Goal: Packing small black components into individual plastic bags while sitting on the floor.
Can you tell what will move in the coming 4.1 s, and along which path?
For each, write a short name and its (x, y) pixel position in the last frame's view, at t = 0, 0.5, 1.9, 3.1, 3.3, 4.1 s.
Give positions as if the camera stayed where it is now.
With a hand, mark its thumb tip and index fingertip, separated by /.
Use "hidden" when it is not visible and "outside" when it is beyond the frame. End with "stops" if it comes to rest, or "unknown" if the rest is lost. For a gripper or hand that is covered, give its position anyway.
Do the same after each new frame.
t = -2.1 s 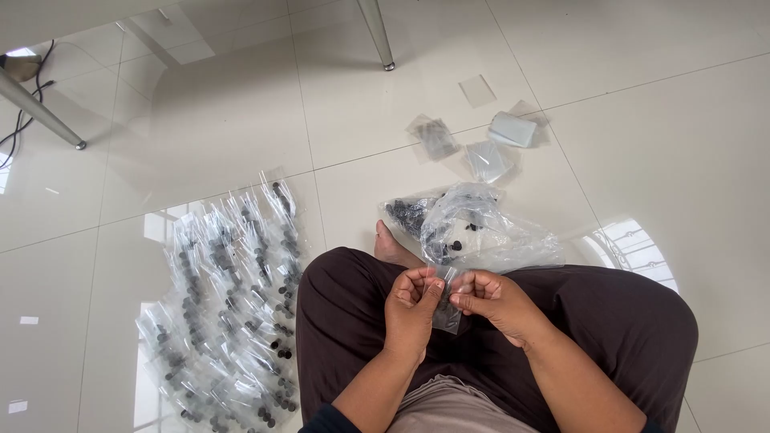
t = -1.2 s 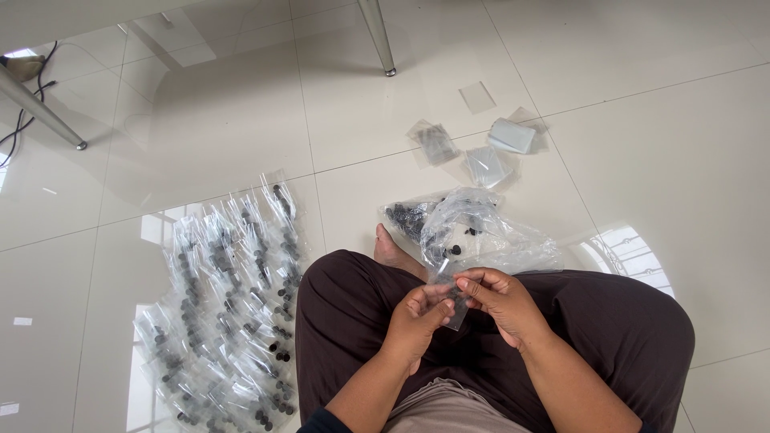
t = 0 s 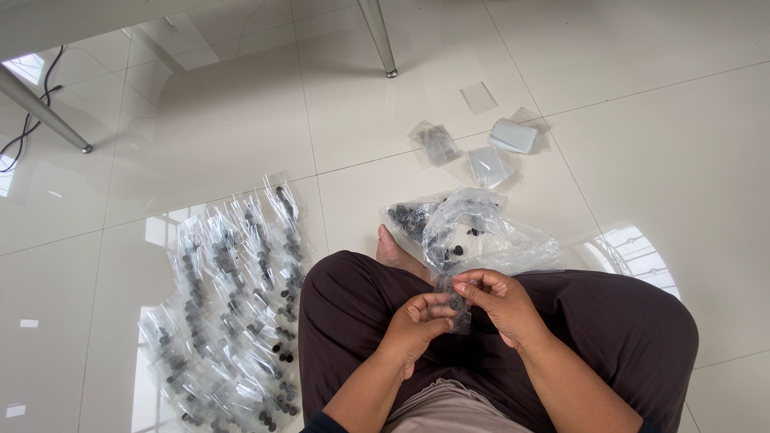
small clear bag with black discs: (455, 306) (448, 298) (447, 307) (440, 302) (437, 304) (428, 296)
left hand: (447, 327)/(449, 299) (442, 302)/(447, 301) (442, 303)/(443, 292) (440, 297)/(439, 289) (434, 299)/(433, 293) (423, 293)/(414, 273)
right hand: (461, 291)/(456, 281) (457, 292)/(449, 269) (455, 297)/(450, 287) (449, 315)/(442, 293) (444, 311)/(438, 290) (457, 292)/(447, 286)

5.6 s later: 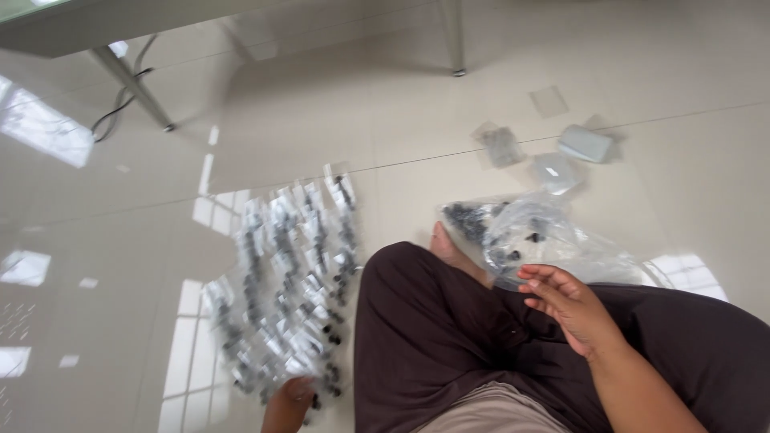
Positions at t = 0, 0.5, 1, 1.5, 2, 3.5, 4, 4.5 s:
small clear plastic bag: hidden hidden hidden (553, 180) (573, 166) (489, 217) (516, 216) (502, 221)
right hand: (536, 284)/(525, 270) (631, 194)/(630, 174) (578, 210)/(564, 194) (581, 188)/(578, 176) (585, 171)/(584, 150) (546, 211)/(541, 200) (528, 220)/(520, 225) (530, 230)/(505, 226)

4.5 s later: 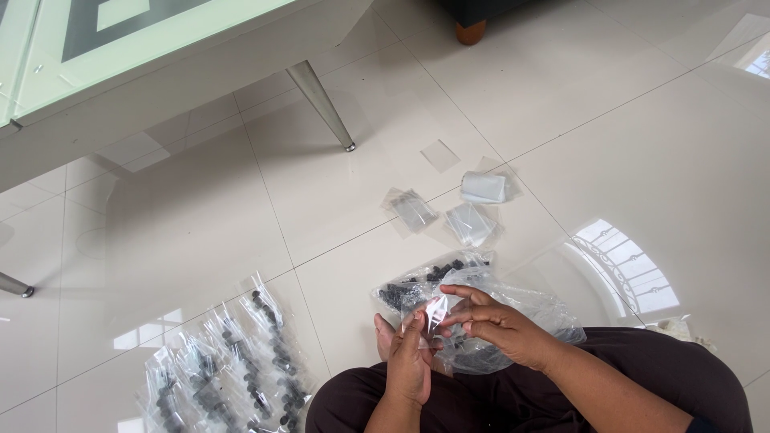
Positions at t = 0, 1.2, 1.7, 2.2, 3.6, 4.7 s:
small clear plastic bag: (438, 320) (442, 323) (440, 328) (441, 335) (396, 332) (422, 350)
left hand: (418, 314)/(432, 301) (406, 310)/(436, 291) (405, 307)/(419, 285) (409, 310)/(423, 297) (352, 311)/(368, 311) (410, 314)/(409, 307)
right hand: (468, 328)/(443, 329) (461, 336)/(446, 326) (452, 343)/(432, 328) (444, 368)/(425, 332) (490, 331)/(477, 326) (487, 322)/(483, 307)

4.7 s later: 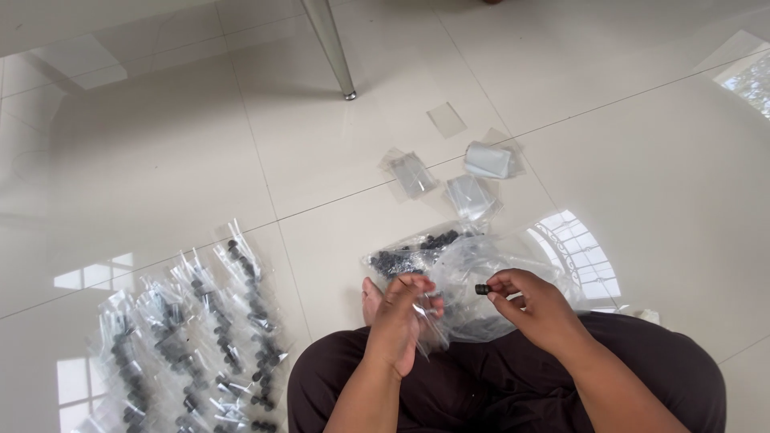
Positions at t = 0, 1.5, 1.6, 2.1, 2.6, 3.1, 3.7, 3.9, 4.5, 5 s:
small clear plastic bag: (427, 322) (448, 341) (448, 342) (451, 334) (457, 335) (403, 314) (436, 307) (435, 298) (408, 272) (443, 286)
small black disc: (481, 289) (469, 314) (470, 314) (459, 290) (471, 289) (498, 279) (472, 295) (474, 292) (452, 326) (466, 287)
left hand: (420, 284)/(418, 277) (465, 318)/(462, 312) (462, 315)/(462, 311) (444, 293)/(454, 280) (456, 312)/(469, 283) (400, 288)/(387, 253) (437, 299)/(416, 256) (442, 290)/(418, 261) (425, 277)/(420, 279) (447, 293)/(441, 267)
right hand: (494, 303)/(490, 286) (479, 329)/(473, 313) (482, 326)/(475, 310) (500, 290)/(483, 285) (479, 304)/(475, 285) (508, 287)/(496, 278) (483, 299)/(469, 292) (485, 297)/(472, 290) (462, 331)/(452, 321) (476, 296)/(467, 287)

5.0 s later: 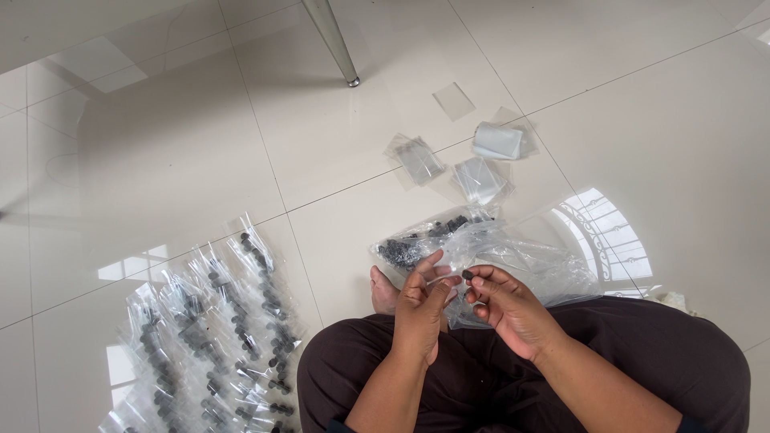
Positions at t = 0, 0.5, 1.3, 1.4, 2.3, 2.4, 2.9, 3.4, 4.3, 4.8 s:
small clear plastic bag: (443, 274) (417, 266) (433, 274) (433, 273) (430, 271) (427, 271) (431, 271) (428, 266) (432, 283) (439, 284)
small black disc: (467, 274) (453, 295) (460, 279) (463, 275) (467, 272) (466, 272) (459, 278) (470, 279) (464, 282) (459, 287)
left hand: (447, 282)/(440, 255) (429, 269)/(426, 273) (447, 279)/(455, 273) (447, 279)/(458, 272) (445, 275)/(456, 279) (448, 276)/(459, 278) (458, 283)/(460, 279) (442, 273)/(450, 281) (469, 301)/(466, 302) (476, 314)/(472, 306)
right hand: (477, 284)/(468, 274) (464, 303)/(456, 292) (466, 292)/(464, 273) (468, 289)/(466, 271) (474, 285)/(468, 268) (473, 285)/(468, 268) (463, 290)/(460, 274) (481, 281)/(469, 273) (478, 294)/(458, 275) (471, 303)/(470, 293)

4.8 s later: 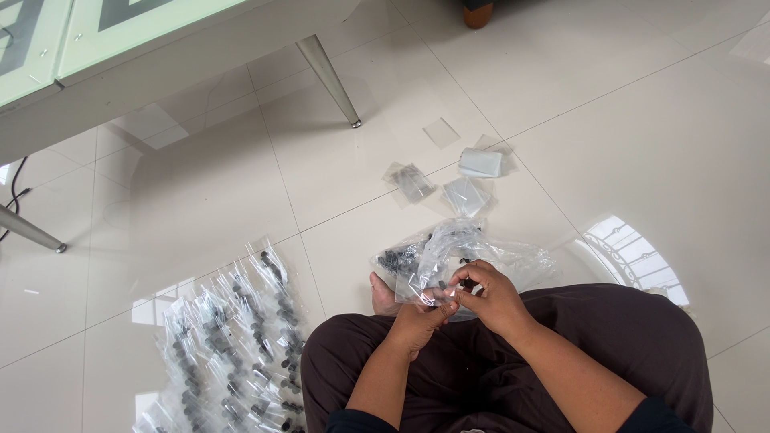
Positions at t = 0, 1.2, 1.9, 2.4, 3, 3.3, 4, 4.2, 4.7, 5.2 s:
small black disc: (442, 284) (437, 276) (429, 271) (435, 275) (434, 274) (442, 276) (438, 276) stops
small black disc: (468, 284) (447, 278) (440, 273) (446, 278) (445, 275) (452, 278) (447, 279) stops
left hand: (456, 307)/(454, 301) (454, 300)/(455, 302) (447, 292)/(451, 295) (452, 296)/(452, 303) (449, 291)/(460, 308) (456, 299)/(463, 310) (431, 281)/(434, 283) (433, 282)/(436, 287) (448, 286)/(439, 291) (448, 289)/(443, 289)
right hand: (451, 296)/(450, 288) (466, 285)/(454, 273) (466, 278)/(458, 272) (457, 284)/(453, 276) (465, 276)/(455, 282) (459, 286)/(455, 287) (468, 280)/(456, 275) (459, 286)/(450, 280) (458, 279)/(453, 276) (458, 277)/(453, 273)

